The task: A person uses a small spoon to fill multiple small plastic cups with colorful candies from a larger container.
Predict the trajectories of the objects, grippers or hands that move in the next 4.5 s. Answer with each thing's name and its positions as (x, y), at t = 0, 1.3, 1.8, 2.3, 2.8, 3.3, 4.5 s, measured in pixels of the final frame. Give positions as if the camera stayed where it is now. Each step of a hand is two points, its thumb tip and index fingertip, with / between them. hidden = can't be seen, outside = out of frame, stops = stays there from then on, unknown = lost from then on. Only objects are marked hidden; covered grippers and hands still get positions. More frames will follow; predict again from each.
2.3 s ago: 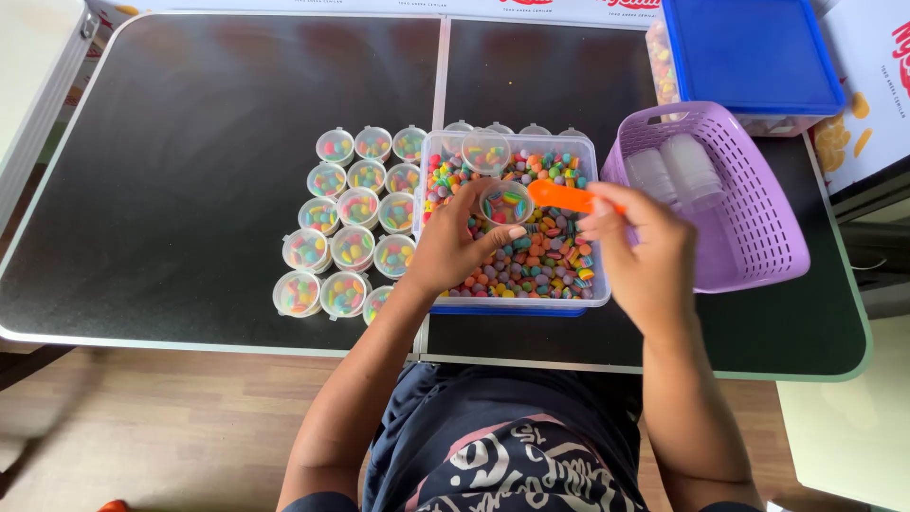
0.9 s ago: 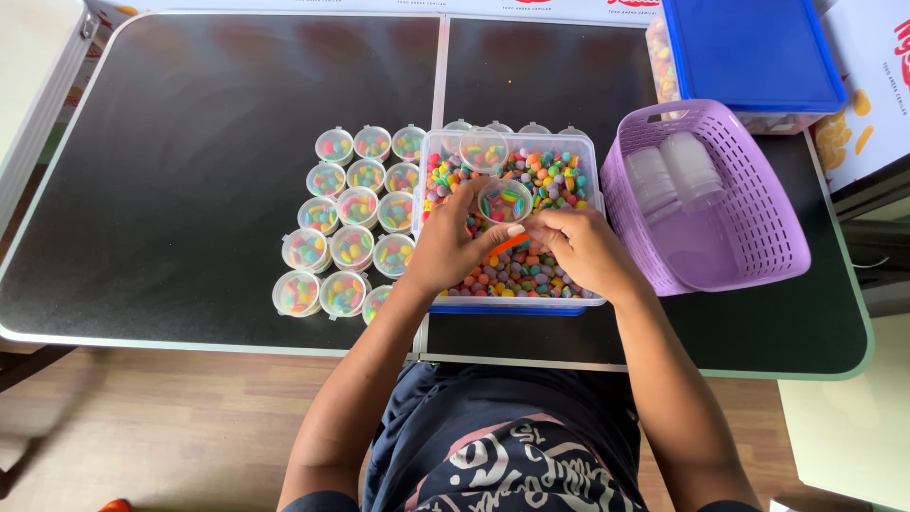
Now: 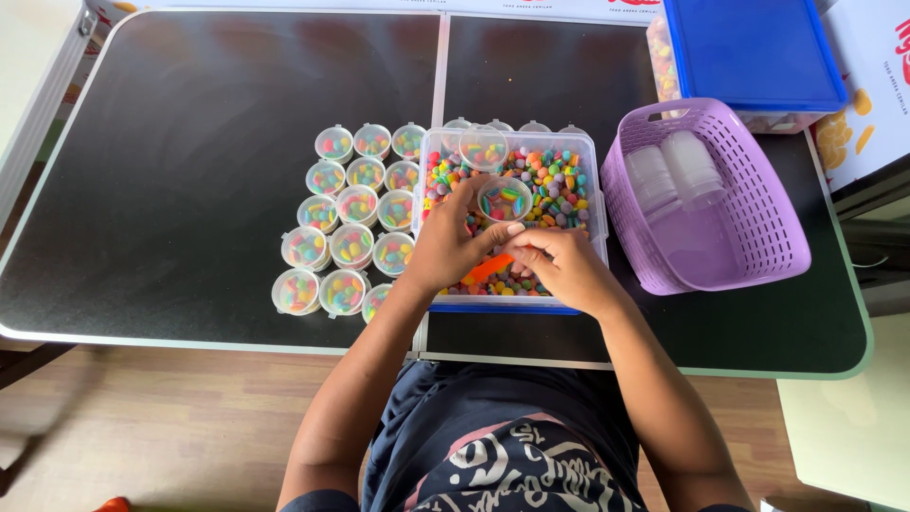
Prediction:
small orange plastic spoon: (495, 265) (578, 227) (550, 207) (557, 198) (551, 228) (546, 248) (488, 261)
right hand: (511, 244)/(505, 255) (619, 212)/(607, 204) (577, 205)/(567, 199) (592, 196)/(582, 189) (584, 222)/(574, 215) (568, 238)/(555, 236) (499, 254)/(494, 270)

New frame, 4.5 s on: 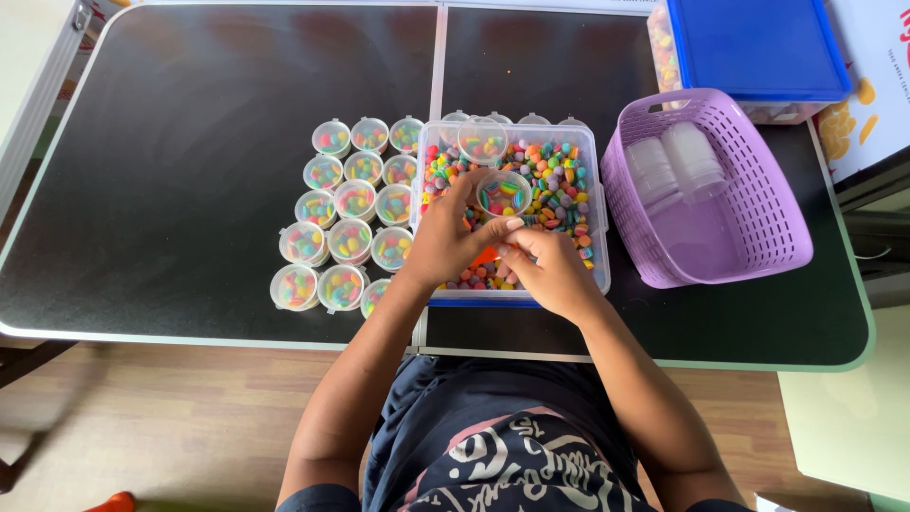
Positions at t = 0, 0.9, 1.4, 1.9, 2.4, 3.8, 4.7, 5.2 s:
small orange plastic spoon: (488, 255) (571, 211) (568, 208) (555, 190) (537, 199) (575, 192) (534, 232) (506, 243)
right hand: (499, 247)/(494, 263) (612, 199)/(599, 189) (607, 191)/(596, 184) (587, 177)/(577, 167) (552, 198)/(542, 184) (602, 195)/(597, 182) (548, 229)/(541, 223) (512, 238)/(508, 236)

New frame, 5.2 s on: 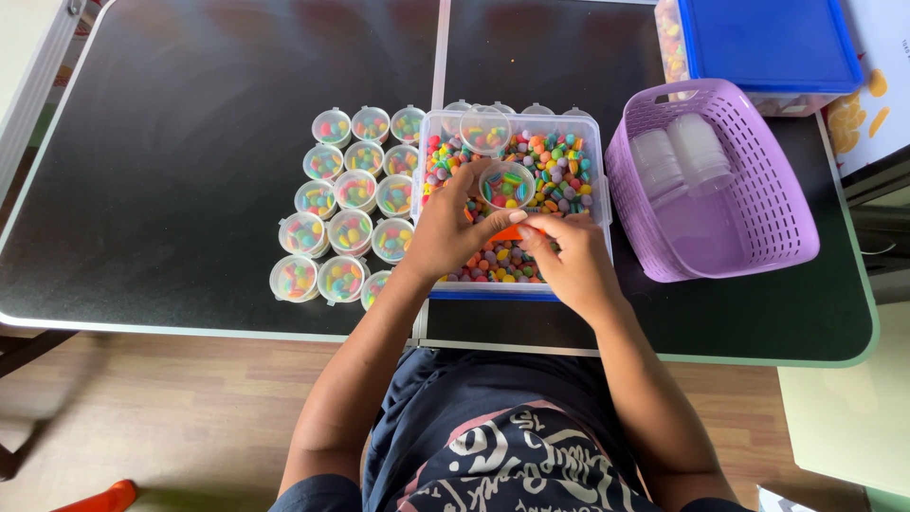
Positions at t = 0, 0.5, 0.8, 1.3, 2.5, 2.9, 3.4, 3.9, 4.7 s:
small orange plastic spoon: (509, 233) (506, 235) (504, 236) (500, 238) (497, 235) (521, 233) (577, 200) (536, 189) (542, 190)
right hand: (516, 229)/(512, 227) (501, 245)/(500, 251) (503, 235)/(509, 251) (516, 225)/(504, 231) (504, 213)/(495, 233) (545, 226)/(539, 218) (616, 194)/(610, 180) (560, 194)/(553, 182) (567, 200)/(561, 184)

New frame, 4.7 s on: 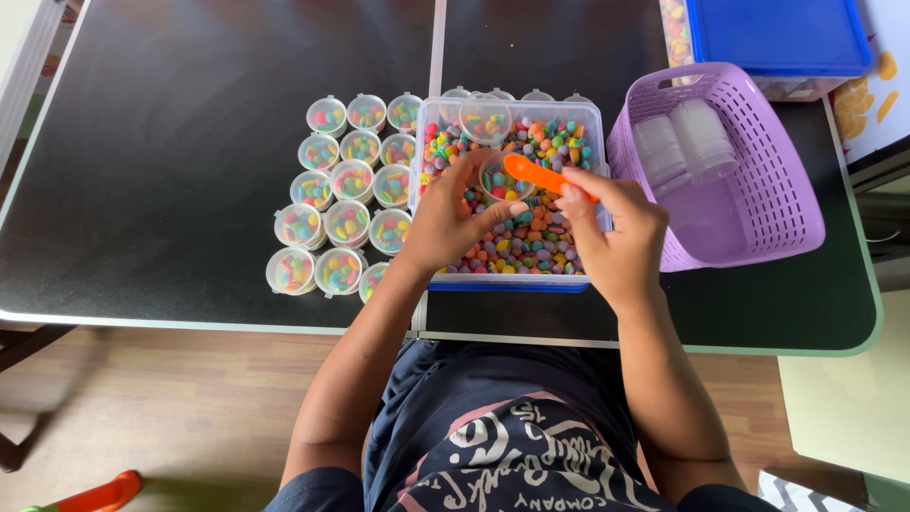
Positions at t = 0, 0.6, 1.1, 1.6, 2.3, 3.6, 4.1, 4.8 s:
small orange plastic spoon: (543, 178) (561, 188) (564, 191) (575, 194) (579, 210) (572, 211) hidden hidden
small clear plastic cup with hinged lid: (506, 178) (508, 178) (509, 180) (507, 177) (508, 177) (510, 180) (516, 192) (519, 194)
left hand: (525, 207)/(499, 155) (526, 207)/(496, 153) (526, 207)/(497, 152) (525, 207)/(493, 152) (523, 206)/(492, 151) (525, 213)/(496, 154) (524, 226)/(506, 166) (526, 224)/(508, 157)
right hand: (570, 188)/(564, 172) (590, 198)/(587, 184) (595, 203)/(592, 188) (604, 199)/(600, 188) (603, 205)/(603, 215) (590, 194)/(599, 188) (530, 197)/(561, 132) (529, 210)/(570, 127)

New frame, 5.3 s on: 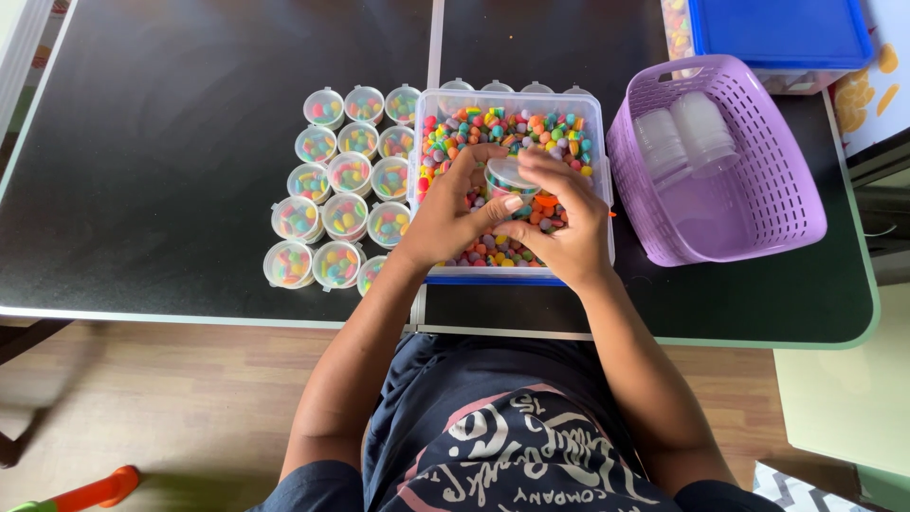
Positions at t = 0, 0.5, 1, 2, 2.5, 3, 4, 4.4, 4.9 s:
small clear plastic cup with hinged lid: (512, 183) (516, 189) (521, 191) (524, 196) (522, 196) (522, 196) (521, 201) stops
left hand: (518, 202)/(506, 152) (526, 207)/(512, 151) (526, 218)/(521, 166) (518, 213)/(514, 178) (520, 209)/(515, 168) (516, 211)/(512, 173) (515, 217)/(516, 182) (525, 223)/(519, 164) (521, 219)/(523, 181)
right hand: (489, 227)/(519, 168) (510, 198)/(516, 179) (506, 204)/(522, 179) (518, 205)/(523, 174) (513, 206)/(527, 180) (507, 206)/(526, 181) (506, 210)/(521, 185) (509, 217)/(527, 192) (513, 216)/(526, 193)

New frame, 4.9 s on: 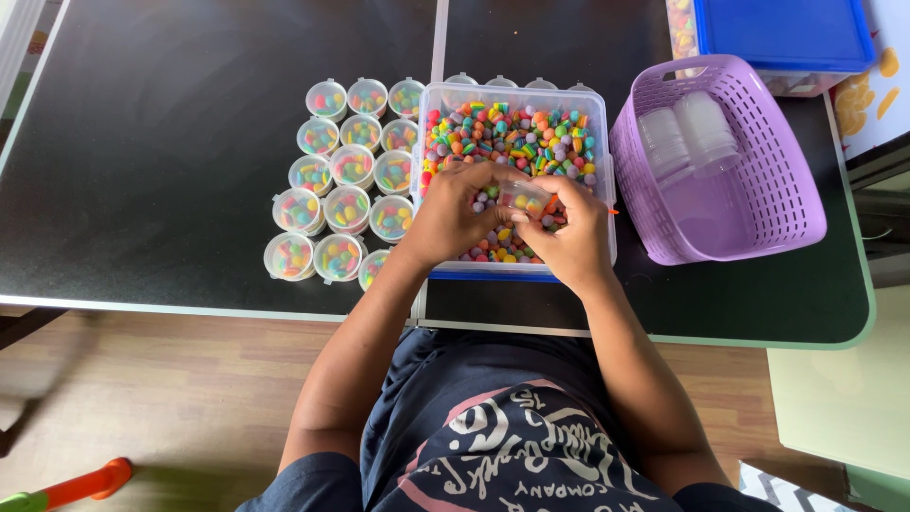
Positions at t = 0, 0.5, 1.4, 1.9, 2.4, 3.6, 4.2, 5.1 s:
left hand: (526, 214)/(528, 176) (527, 217)/(525, 176) (532, 221)/(526, 181) (534, 228)/(530, 179) (529, 220)/(525, 180) (530, 244)/(530, 179) (519, 226)/(524, 179) (515, 220)/(525, 177)

